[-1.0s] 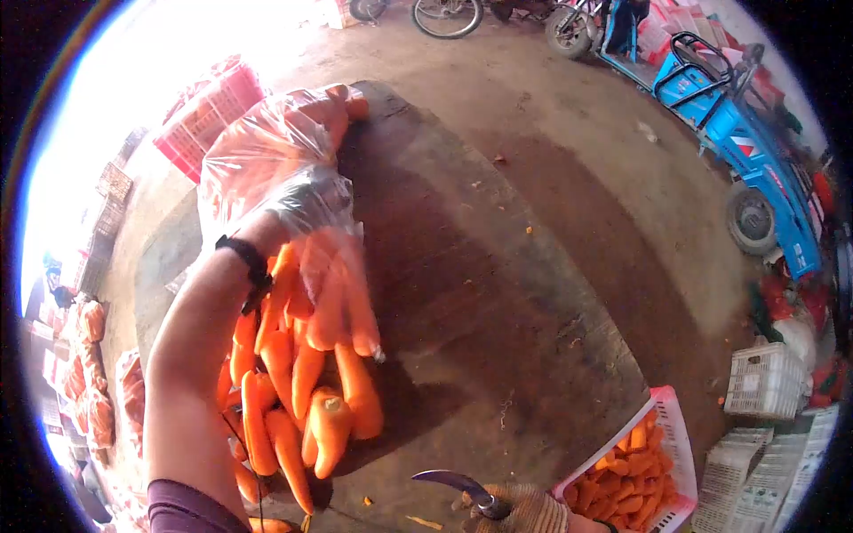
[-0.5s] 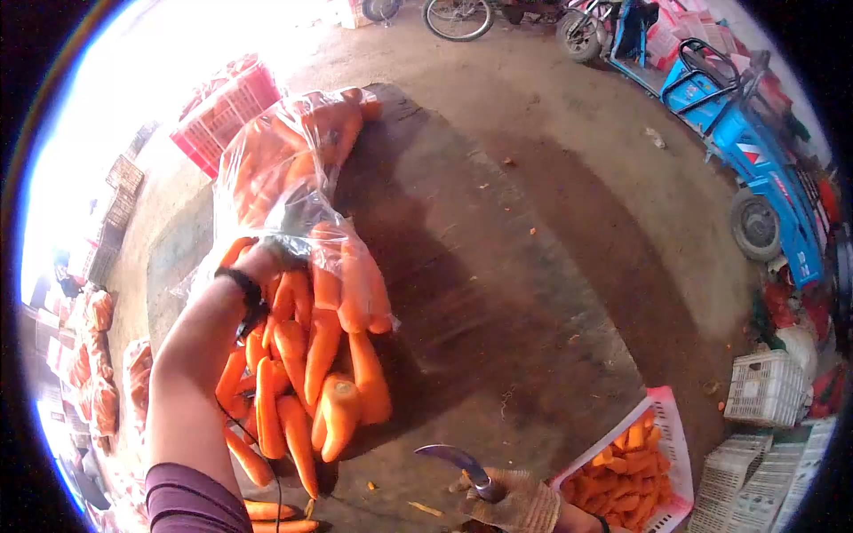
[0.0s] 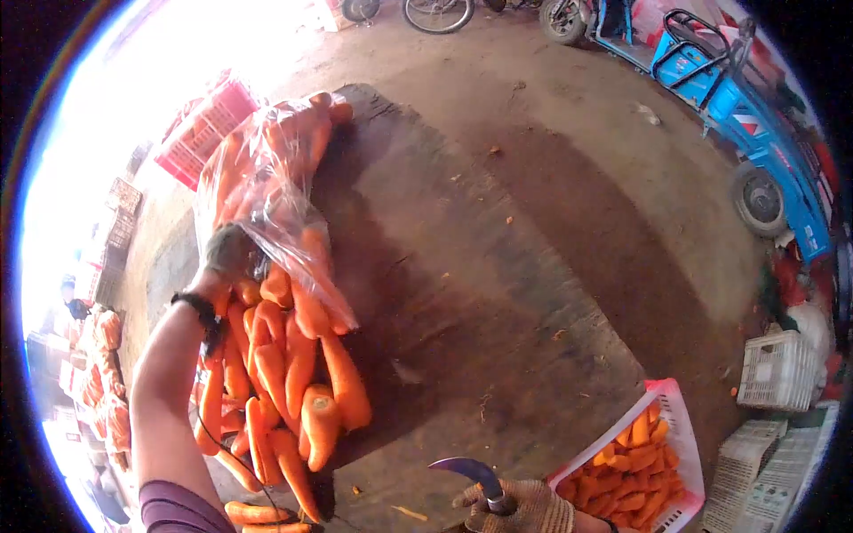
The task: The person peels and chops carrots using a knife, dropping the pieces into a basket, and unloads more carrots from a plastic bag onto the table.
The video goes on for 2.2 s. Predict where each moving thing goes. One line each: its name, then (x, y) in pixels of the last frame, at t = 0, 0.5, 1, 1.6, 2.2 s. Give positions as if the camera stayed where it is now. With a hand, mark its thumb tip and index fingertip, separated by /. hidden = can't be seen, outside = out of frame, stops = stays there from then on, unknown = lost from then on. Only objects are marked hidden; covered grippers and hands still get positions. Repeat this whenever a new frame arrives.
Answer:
curved knife: (480, 476) (436, 458) (442, 499) (489, 515) (508, 504)
left hand: (254, 247)/(255, 239) (283, 218)/(284, 206) (264, 307)/(269, 289) (157, 474)/(141, 452) outside
right hand: (468, 517)/(464, 501) (428, 494)/(427, 478) outside/(437, 522) outside (497, 529)/(505, 528)

